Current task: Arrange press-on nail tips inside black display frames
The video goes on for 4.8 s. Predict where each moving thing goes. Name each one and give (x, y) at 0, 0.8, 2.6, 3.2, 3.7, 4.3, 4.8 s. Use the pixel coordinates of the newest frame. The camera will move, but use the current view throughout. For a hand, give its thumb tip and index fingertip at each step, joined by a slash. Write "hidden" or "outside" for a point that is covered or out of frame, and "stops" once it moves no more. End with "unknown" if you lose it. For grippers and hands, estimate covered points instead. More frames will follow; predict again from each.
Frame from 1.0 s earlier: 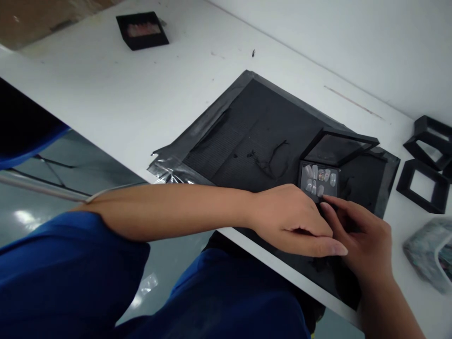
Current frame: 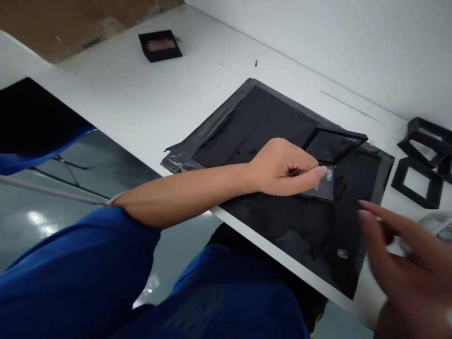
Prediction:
clear plastic tub of nail tips: (434, 229) (431, 242) (385, 260) (418, 230) stops
pale gray press-on nail tip: hidden hidden outside (405, 248) (360, 228) (357, 214) (327, 188)
left hand: (327, 169)/(286, 180) outside/(416, 252) (446, 256)/(440, 260) unknown
right hand: (348, 217)/(349, 202) (436, 233)/(444, 220) (441, 237)/(435, 228) unknown

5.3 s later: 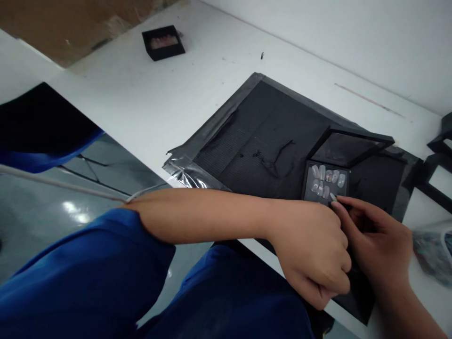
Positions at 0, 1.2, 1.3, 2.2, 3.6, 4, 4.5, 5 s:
clear plastic tub of nail tips: (435, 252) (435, 252) (435, 252) (390, 273) (389, 275) (385, 273) (419, 266) outside
blue-gray press-on nail tip: hidden hidden hidden hidden outside (431, 308) (428, 252) (408, 285)
left hand: (332, 296)/(310, 275) (362, 275)/(321, 251) (357, 271)/(320, 248) (366, 320)/(358, 271) (439, 317)/(442, 300) (431, 317)/(420, 303) outside/(390, 235) (407, 309)/(372, 277)

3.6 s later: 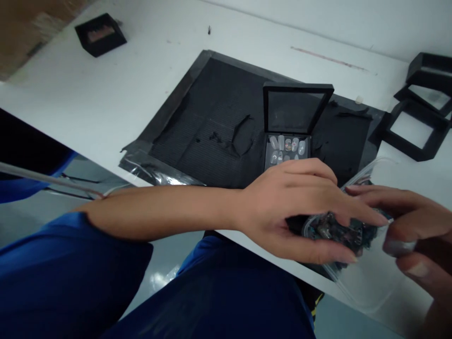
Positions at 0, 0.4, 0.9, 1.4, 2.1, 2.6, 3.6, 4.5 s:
black hinged display frame: (291, 134) (291, 134) (291, 134) (291, 134) (291, 134) (291, 134) (285, 142) (297, 164)
clear plastic tub of nail tips: (357, 235) (355, 234) (386, 218) (424, 199) stops
blue-gray press-on nail tip: (399, 247) (366, 254) (308, 185) (335, 234) (346, 198) (327, 185) (304, 169) hidden
left hand: (364, 260)/(370, 243) (357, 261)/(347, 250) unknown
right hand: (390, 247)/(369, 228) (358, 245)/(352, 241) unknown

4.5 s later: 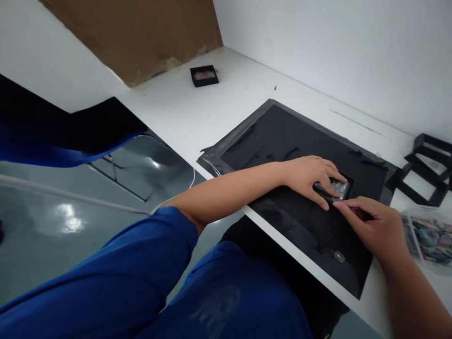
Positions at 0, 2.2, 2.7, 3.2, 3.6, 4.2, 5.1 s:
black hinged display frame: (332, 188) (204, 74) (202, 69) (199, 63) (202, 67) stops
black hinged display frame: (420, 186) (420, 186) (420, 186) (418, 180) (404, 190) (364, 214) (391, 204)
left hand: (328, 211)/(338, 200) (212, 78)/(208, 72) unknown
right hand: (337, 207)/(339, 209) (332, 208)/(335, 193) (338, 201)/(333, 188) (406, 190)/(444, 183) (391, 197)/(393, 197) (372, 228)/(351, 211) (374, 218)/(404, 183)

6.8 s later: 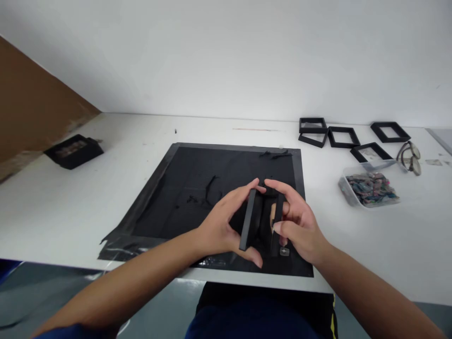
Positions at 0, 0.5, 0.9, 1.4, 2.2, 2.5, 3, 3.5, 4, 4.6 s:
black hinged display frame: (262, 220) (227, 209) (246, 186) (252, 191) (234, 174) stops
clear plastic tub of nail tips: (369, 188) (369, 188) (369, 188) (369, 188) (369, 188) (305, 211) (306, 219) (304, 217) (296, 219) (306, 215)
left hand: (256, 271)/(257, 181) (193, 223)/(201, 156) (218, 167)/(227, 158) (239, 178)/(234, 159) (237, 194)/(246, 182) (286, 249)/(284, 225) (285, 253)/(283, 229) (286, 252)/(284, 227) (283, 236)/(280, 219) (244, 189)/(236, 194)
right hand: (273, 227)/(266, 188) (269, 219)/(272, 216) (268, 207)/(269, 206) (260, 223)/(261, 224) (374, 182)/(370, 177) (328, 193)/(328, 186) (293, 215)/(288, 212) (299, 212)/(298, 210) (296, 228)/(299, 233) (303, 195)/(303, 186)

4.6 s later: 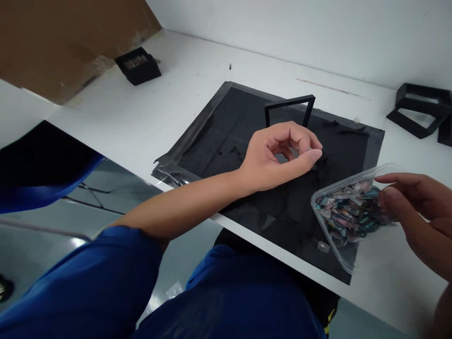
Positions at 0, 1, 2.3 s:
clear plastic tub of nail tips: (357, 215) (368, 213) (368, 213)
left hand: (330, 157)/(302, 159) (292, 161)/(296, 156) (316, 213)/(324, 204)
right hand: (381, 194)/(377, 181) (373, 201)/(373, 184) (347, 210)/(340, 202)

